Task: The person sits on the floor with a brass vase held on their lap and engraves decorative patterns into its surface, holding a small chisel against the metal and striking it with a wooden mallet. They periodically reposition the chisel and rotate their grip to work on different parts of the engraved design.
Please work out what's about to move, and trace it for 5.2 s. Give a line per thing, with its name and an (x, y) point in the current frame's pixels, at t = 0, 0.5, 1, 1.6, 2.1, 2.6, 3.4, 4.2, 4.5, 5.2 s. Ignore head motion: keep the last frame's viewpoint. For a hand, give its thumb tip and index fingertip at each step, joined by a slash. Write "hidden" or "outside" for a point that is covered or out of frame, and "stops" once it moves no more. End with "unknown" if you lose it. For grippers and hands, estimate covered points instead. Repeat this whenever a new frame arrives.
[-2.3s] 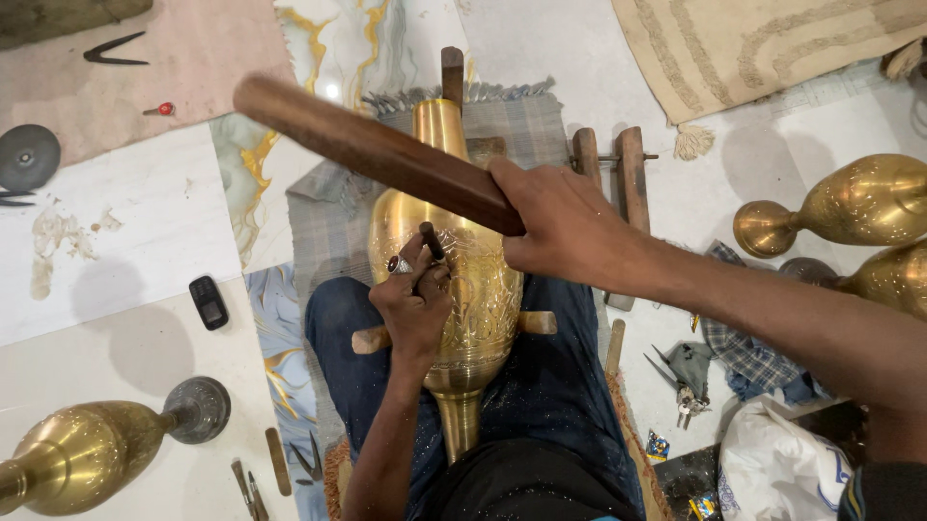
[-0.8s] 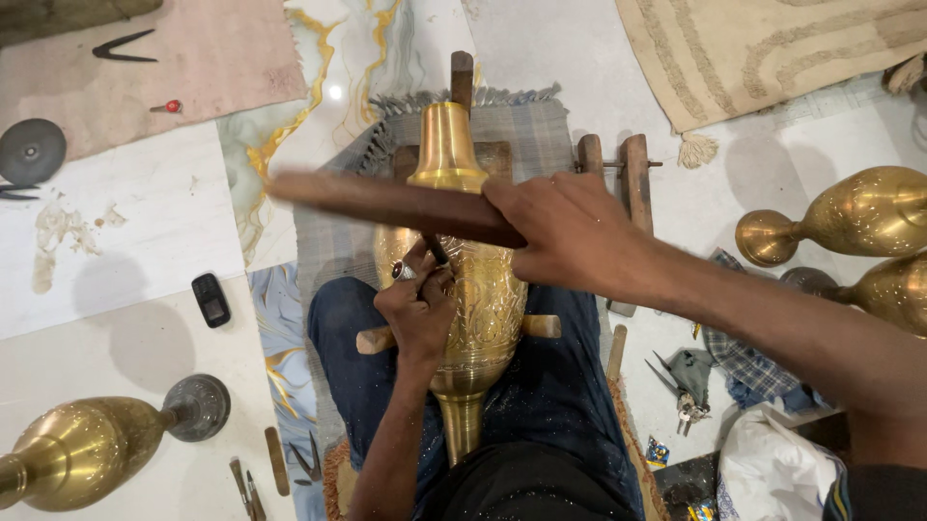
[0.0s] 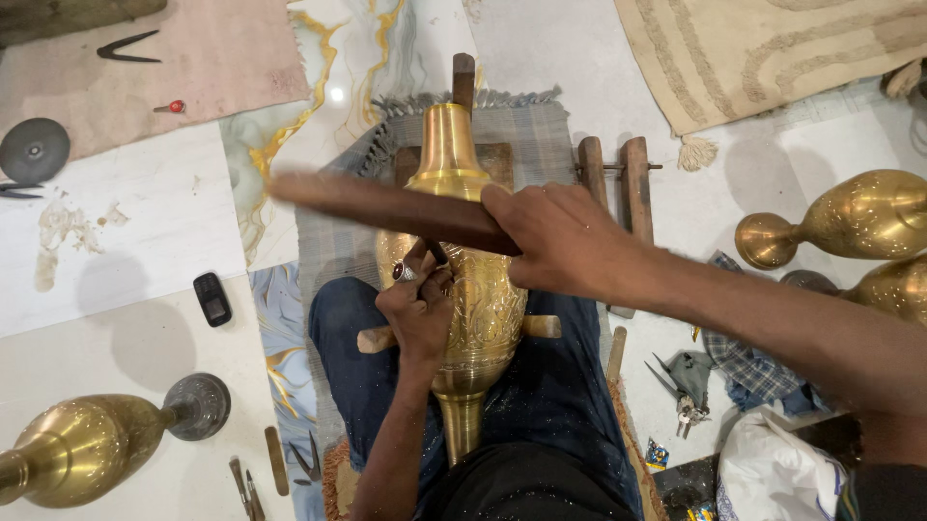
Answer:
long wooden mallet stick: (406, 211) (420, 228) (408, 219) (418, 228) (421, 229) (421, 210) (394, 190) (388, 187) (487, 182) (617, 345)
small metal chisel: (436, 253) (441, 262) (439, 258) (440, 261) (441, 261) (439, 251) (437, 256) (441, 260) (394, 290) (445, 280)
left hand: (429, 262)/(436, 238) (428, 266)/(435, 239) (430, 274)/(432, 234) (431, 265)/(435, 244) (428, 269)/(435, 243) (434, 266)/(435, 242) (438, 267)/(440, 248) (437, 275)/(437, 253) (415, 292)/(412, 283) (463, 306)/(465, 285)
right hand: (530, 252)/(515, 218) (532, 258)/(519, 228) (529, 255)/(510, 220) (532, 256)/(518, 233) (530, 256)/(515, 224) (536, 251)/(521, 213) (520, 254)/(513, 222) (508, 252)/(505, 218) (548, 283)/(551, 247) (586, 400)/(588, 388)

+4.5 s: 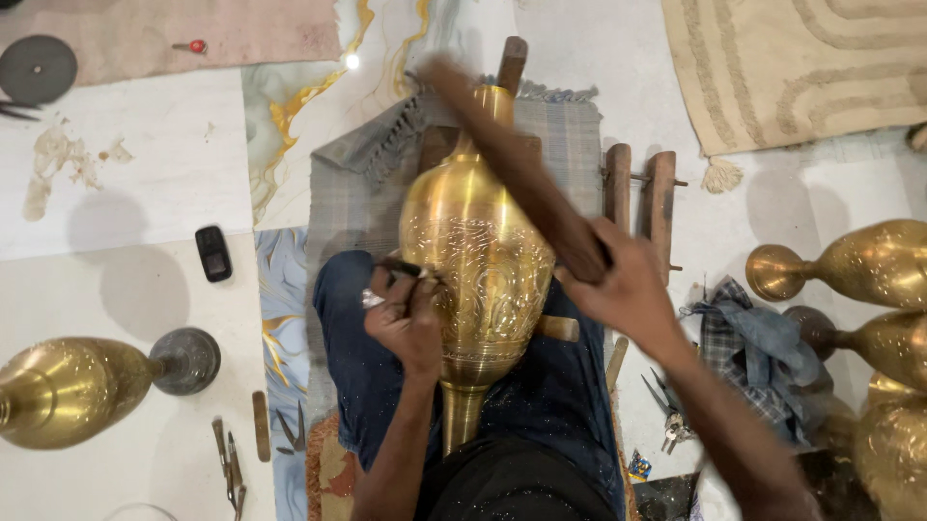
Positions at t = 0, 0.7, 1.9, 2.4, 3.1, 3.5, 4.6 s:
long wooden mallet stick: (519, 174) (615, 354) (619, 304) (479, 290) (454, 293) (462, 307) (467, 306)
small metal chisel: (408, 269) (461, 266) (477, 320) hidden hidden hidden hidden
left hand: (429, 275)/(428, 265) (476, 296)/(481, 275) (471, 323)/(473, 303) (473, 333)/(477, 320) (461, 334)/(472, 315) (463, 321)/(468, 304) (468, 318)/(471, 307)
right hand: (565, 283)/(572, 248) (578, 404)/(580, 392) (583, 392)/(600, 365) (587, 375)/(588, 327) (599, 355)/(582, 329) (594, 362)/(581, 328) (597, 343)/(576, 308)

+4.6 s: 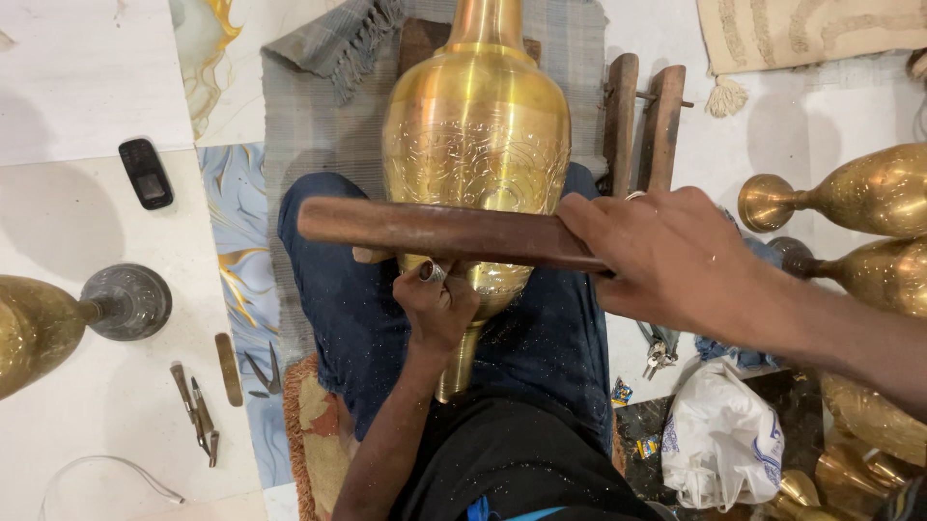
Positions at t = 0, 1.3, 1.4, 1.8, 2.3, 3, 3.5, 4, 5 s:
long wooden mallet stick: (463, 234) (482, 214) (476, 199) (488, 199) (511, 195) (506, 223) (477, 202) (467, 163) (462, 161)
small metal chisel: hidden (479, 249) (485, 248) (491, 244) (499, 237) (485, 247) (472, 245) (468, 236) (470, 231)
left hand: (459, 251)/(464, 237) (464, 249)/(469, 223) (466, 263)/(478, 223) (473, 265)/(485, 219) (468, 258)/(487, 220) (470, 248)/(486, 234) (443, 252)/(465, 221) (438, 247)/(459, 214) (441, 244)/(464, 206)
right hand: (607, 274)/(587, 235) (622, 276)/(619, 235) (609, 276)/(605, 233) (615, 273)/(606, 222) (627, 272)/(615, 229) (620, 279)/(614, 233) (587, 271)/(580, 232) (573, 270)/(573, 236) (567, 261)/(563, 214)

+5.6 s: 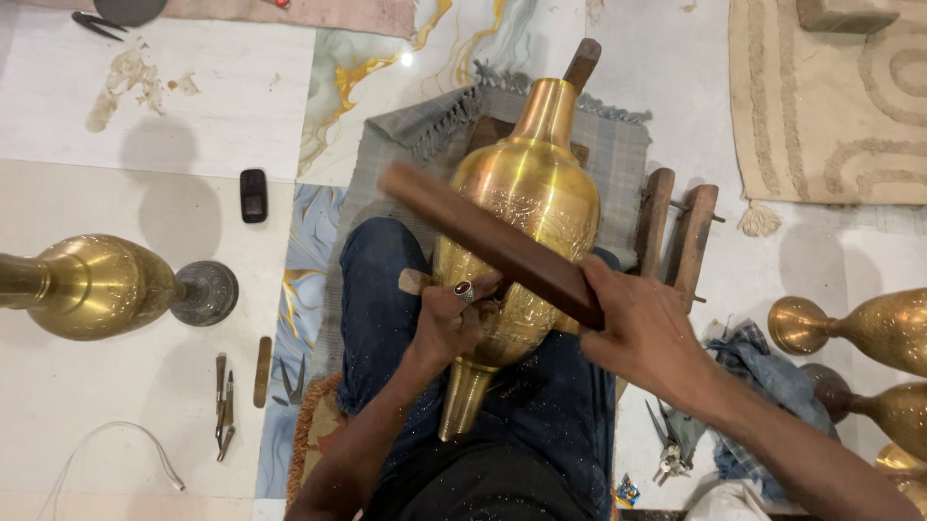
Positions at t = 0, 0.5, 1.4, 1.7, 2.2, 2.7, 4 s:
long wooden mallet stick: (498, 246) (498, 239) (504, 260) (513, 246) (526, 234) (515, 266) (540, 265)
left hand: (471, 291)/(500, 268) (474, 296)/(500, 269) (489, 284)/(515, 268) (486, 296)/(515, 262) (488, 299)/(515, 265) (484, 288)/(518, 267) (480, 307)/(511, 273)
right hand: (596, 329)/(591, 286) (587, 330)/(584, 290) (594, 329)/(592, 300) (602, 325)/(600, 301) (599, 327)/(597, 301) (600, 337)/(601, 310) (593, 354)/(598, 321)

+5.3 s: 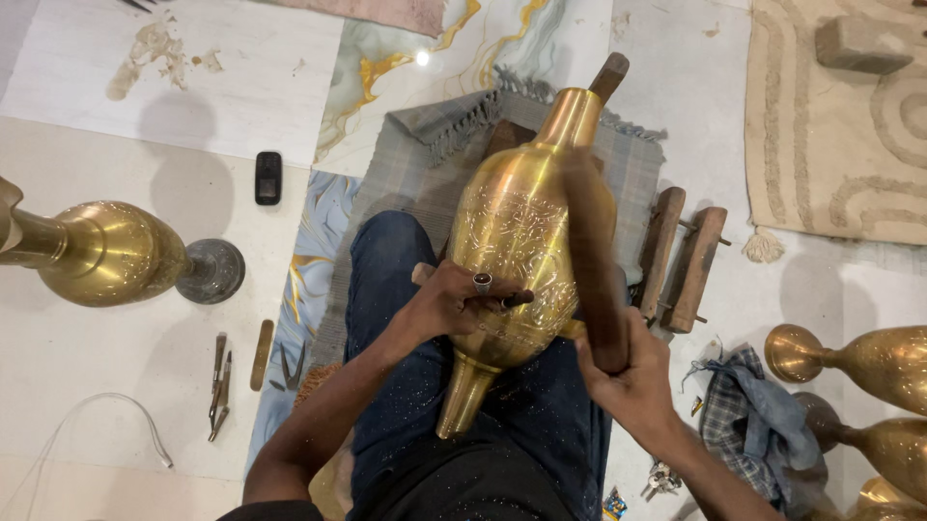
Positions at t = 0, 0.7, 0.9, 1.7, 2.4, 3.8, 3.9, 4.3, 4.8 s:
long wooden mallet stick: (594, 260) (563, 294) (552, 292) (559, 301) (576, 319) (603, 355) (591, 336) (766, 369) (656, 345)
small metal chisel: (516, 300) (517, 305) (514, 306) (515, 312) (516, 313) (512, 306) (520, 314) (540, 316) (554, 317)
left hand: (490, 310)/(524, 276) (484, 314)/(525, 283) (478, 306)/(525, 283) (478, 308)/(521, 294) (479, 305)/(518, 296) (485, 306)/(523, 291) (491, 303)/(530, 298) (501, 308)/(545, 294) (509, 312)/(562, 292)
right hand: (587, 356)/(604, 334) (589, 372)/(601, 341) (588, 370)/(601, 343) (591, 384)/(599, 350) (594, 378)/(607, 346) (557, 394)/(571, 385) (566, 389)/(580, 375) (651, 366)/(666, 358) (665, 352)/(669, 347)

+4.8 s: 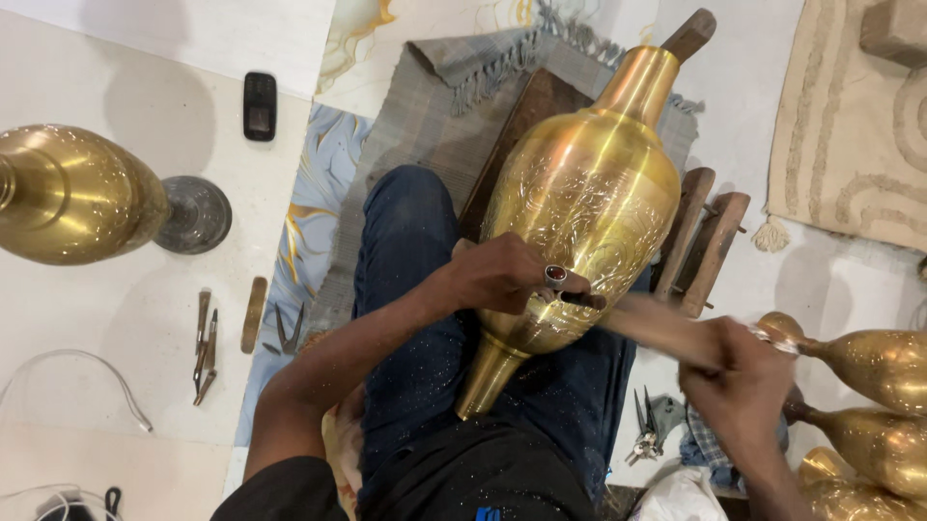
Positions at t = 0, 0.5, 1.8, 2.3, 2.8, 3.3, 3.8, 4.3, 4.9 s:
long wooden mallet stick: (678, 334) (676, 335) (672, 372) (677, 391) (735, 457) (663, 434) (603, 416) (570, 380) (577, 323)
small metal chisel: (582, 300) (583, 303) (586, 325) (595, 340) (601, 354) (601, 344) (354, 223) (501, 249) (536, 285)
left hand: (529, 288)/(600, 278) (534, 296)/(598, 285) (555, 320)/(562, 315) (551, 306)/(603, 327) (552, 306)/(609, 332) (570, 300)/(595, 322) (379, 238)/(363, 214) (507, 276)/(522, 266) (509, 286)/(539, 269)
right hand: (686, 342)/(691, 338) (691, 360)/(696, 347) (674, 400)/(692, 382) (677, 400)/(686, 394) (665, 409)/(676, 424) (639, 437)/(661, 441) (538, 432)/(547, 411) (516, 420)/(521, 395) (546, 396)/(569, 381)

